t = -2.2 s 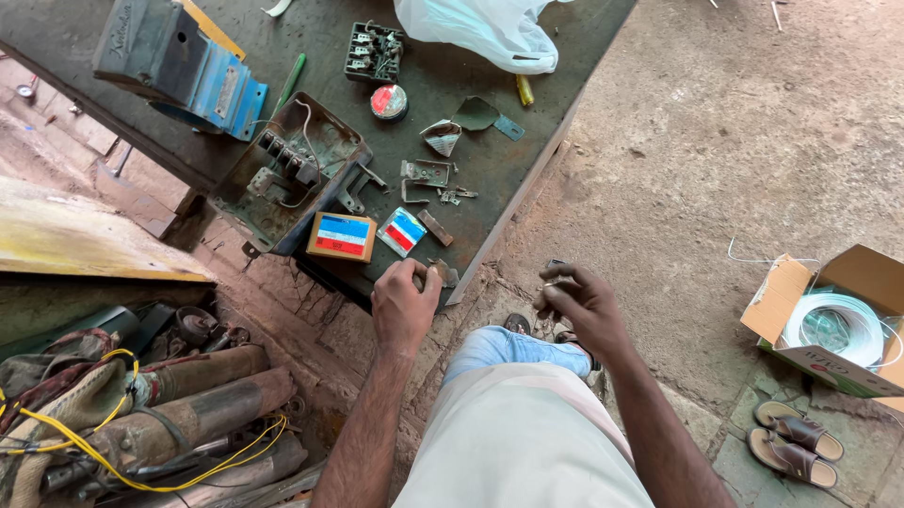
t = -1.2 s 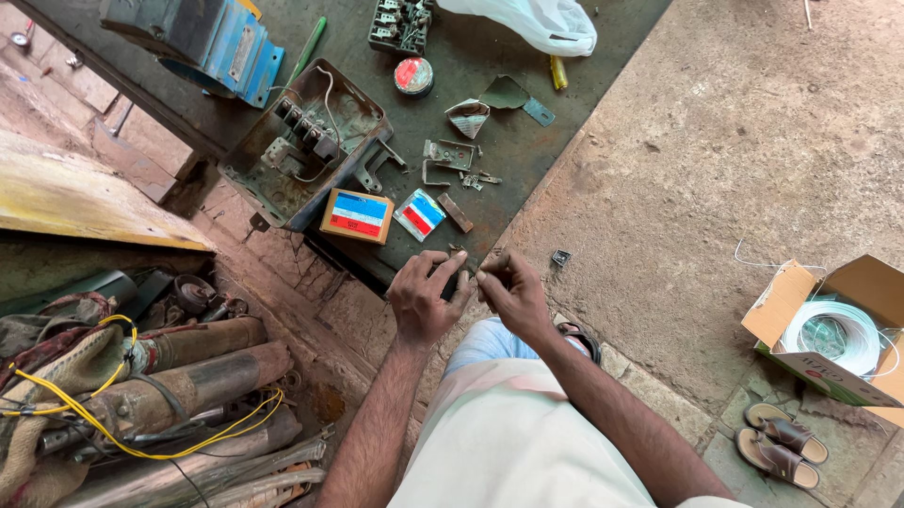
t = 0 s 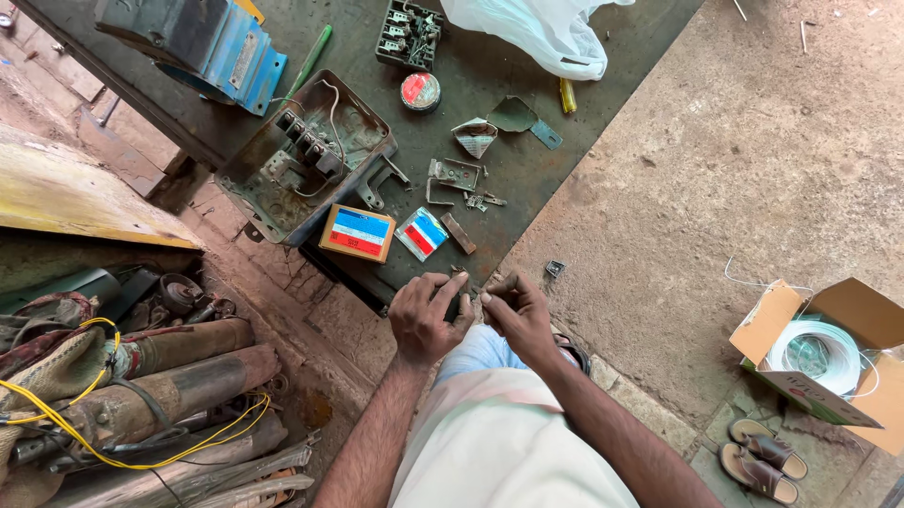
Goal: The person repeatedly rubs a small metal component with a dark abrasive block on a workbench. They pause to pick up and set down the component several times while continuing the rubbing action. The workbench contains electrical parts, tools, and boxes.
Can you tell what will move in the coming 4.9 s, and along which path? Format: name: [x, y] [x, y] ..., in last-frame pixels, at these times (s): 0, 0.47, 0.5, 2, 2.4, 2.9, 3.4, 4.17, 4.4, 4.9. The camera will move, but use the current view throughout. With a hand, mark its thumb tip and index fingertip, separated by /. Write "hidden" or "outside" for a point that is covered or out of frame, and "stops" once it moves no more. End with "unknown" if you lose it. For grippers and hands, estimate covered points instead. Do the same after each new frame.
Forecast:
small metal contact strip: [480, 292] [479, 293] [479, 293] [484, 287] [487, 290] [484, 282] [494, 304] [479, 291] [479, 287] [498, 280]
right hand: [483, 292]/[491, 292] [485, 294]/[492, 295] [486, 294]/[493, 294] [492, 290]/[501, 293] [490, 287]/[500, 292] [492, 286]/[502, 292] [506, 308]/[505, 309] [490, 294]/[485, 290] [491, 291]/[489, 289] [510, 296]/[501, 277]

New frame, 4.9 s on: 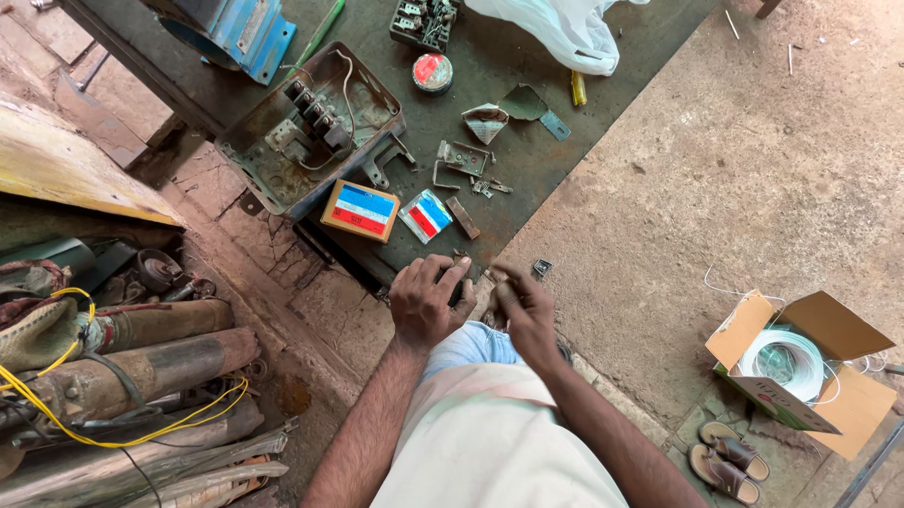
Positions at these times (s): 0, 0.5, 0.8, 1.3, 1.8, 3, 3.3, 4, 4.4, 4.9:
small metal contact strip: [490, 272] [498, 282] [504, 274] [482, 283] [474, 282] [470, 273] stops
right hand: [501, 289]/[493, 270] [505, 288]/[509, 288] [515, 282]/[522, 279] [490, 287]/[483, 276] [486, 289]/[477, 274] stops

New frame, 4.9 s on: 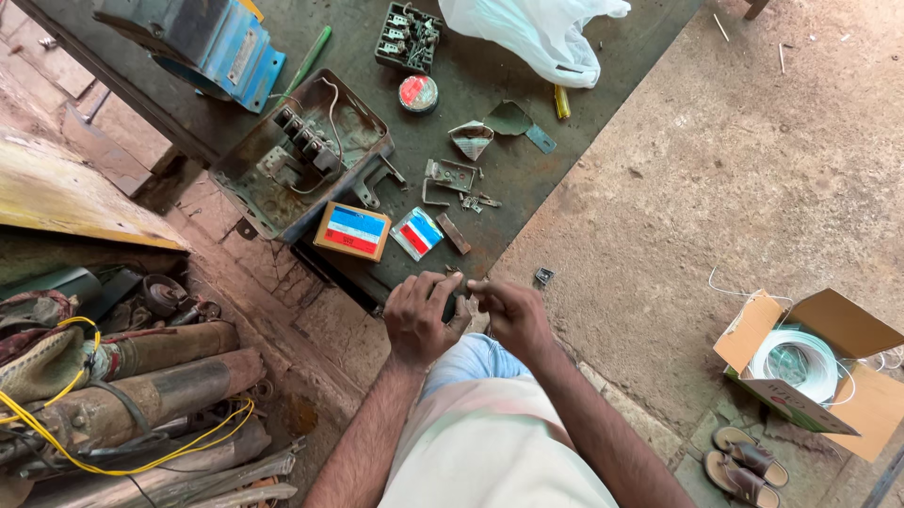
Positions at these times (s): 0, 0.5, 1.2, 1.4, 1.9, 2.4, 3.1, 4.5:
small metal contact strip: [468, 289] [468, 291] [486, 307] [484, 301] [469, 295] [465, 283] [465, 286] [471, 299]
right hand: [495, 302]/[472, 286] [494, 306]/[469, 287] [497, 305]/[494, 294] [497, 303]/[491, 300] [479, 299]/[475, 292] [478, 294]/[472, 282] [481, 290]/[473, 279] [478, 298]/[482, 296]

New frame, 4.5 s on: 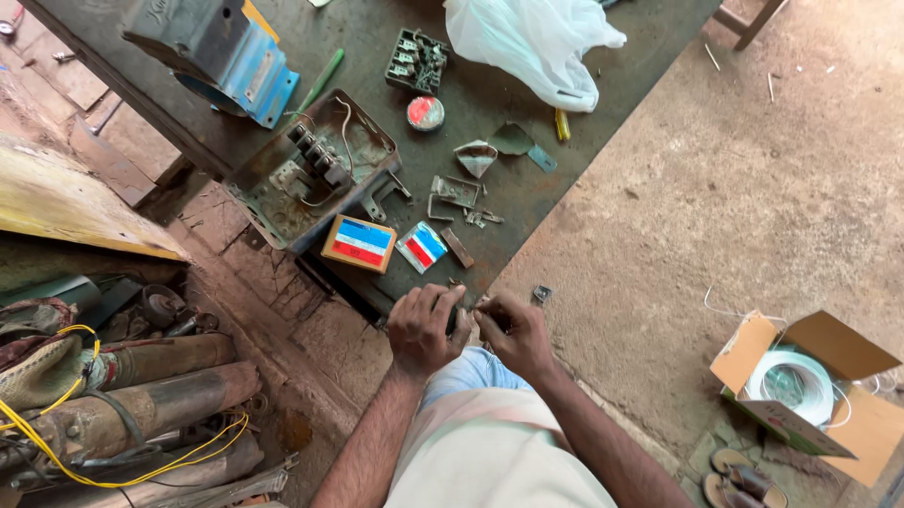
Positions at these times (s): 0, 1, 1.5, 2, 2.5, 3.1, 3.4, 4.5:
small metal contact strip: [472, 312] [531, 265] [522, 239] [498, 191] [513, 194] stops
dark abrasive piece: [453, 319] [451, 313] [458, 317] [452, 320] [465, 310] [478, 300] [485, 292] [479, 297]
left hand: [461, 309]/[457, 287] [464, 296]/[454, 284] [469, 305]/[457, 290] [463, 306]/[452, 289] [475, 302]/[466, 282] [484, 295]/[473, 277] [488, 283]/[482, 269] [482, 294]/[476, 272]
right hand: [477, 313]/[481, 311] [533, 273]/[533, 271] [528, 248]/[529, 244] [495, 214]/[499, 203] [505, 222]/[513, 218] [512, 292]/[519, 289] [505, 295]/[506, 284] [497, 302]/[488, 286]

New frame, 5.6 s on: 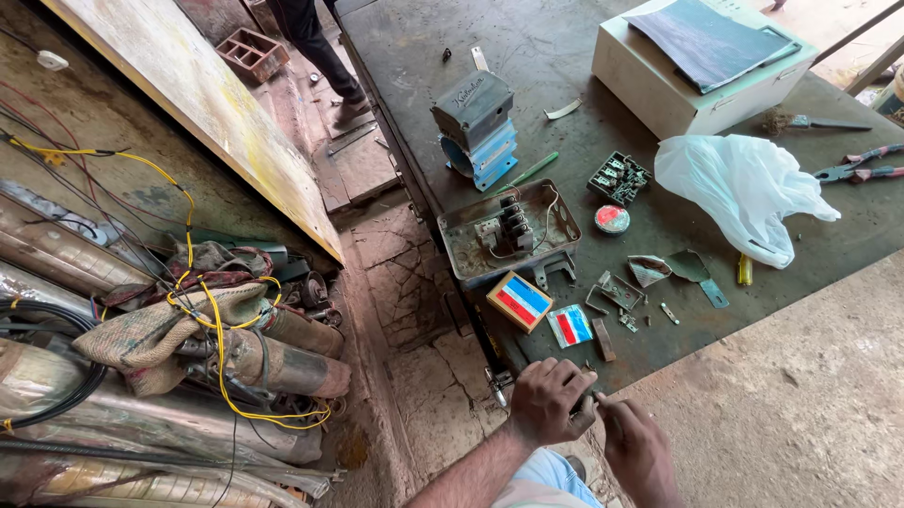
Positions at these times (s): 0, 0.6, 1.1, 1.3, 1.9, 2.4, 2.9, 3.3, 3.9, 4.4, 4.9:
small metal contact strip: [597, 397] [601, 390] [600, 391] [600, 388] [584, 388] [596, 388] [606, 387] [652, 416] [618, 396] [377, 280] hidden
dark abrasive piece: [583, 401] [586, 396] [585, 396] [585, 396] [575, 397] [582, 396] [591, 394] [603, 394] hidden hidden hidden
left hand: [589, 399]/[588, 374] [588, 398]/[587, 375] [588, 397]/[586, 375] [587, 396]/[587, 375] [573, 398]/[577, 375] [581, 406]/[585, 377] [593, 397]/[590, 375] [604, 406]/[602, 380] [495, 366]/[501, 353] [328, 291]/[327, 280] [330, 189]/[333, 181]
right hand: [605, 410]/[602, 400] [608, 407]/[605, 391] [610, 409]/[605, 394] [611, 404]/[606, 389] [595, 411]/[589, 391] [602, 411]/[592, 391] [614, 404]/[611, 389] [658, 429]/[657, 414] [622, 417]/[615, 393] [392, 293]/[381, 278] [384, 187]/[376, 171]

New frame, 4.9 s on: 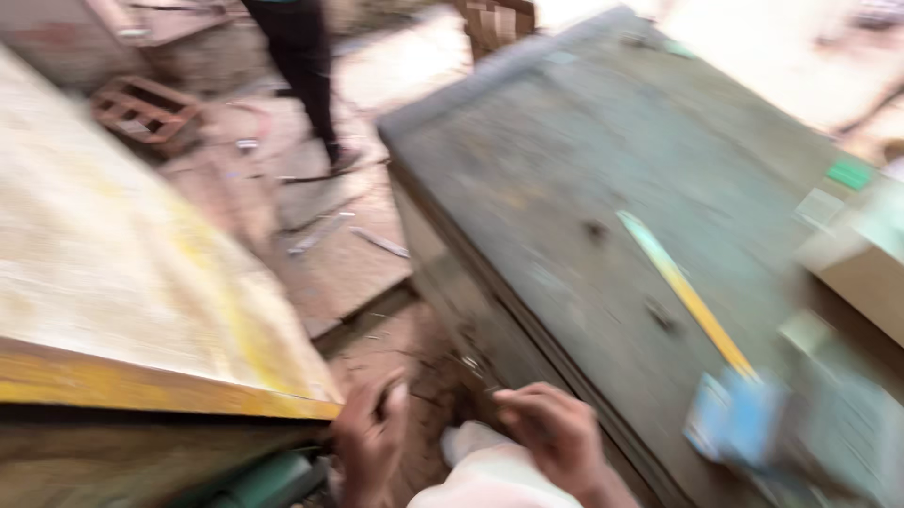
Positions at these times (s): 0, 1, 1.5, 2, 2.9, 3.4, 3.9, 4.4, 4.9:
left hand: [395, 393]/[395, 378] [443, 153]/[437, 138] unknown
right hand: [512, 413]/[502, 395] [447, 241]/[448, 241] [445, 243]/[446, 243] [442, 252]/[442, 253] outside outside outside outside outside

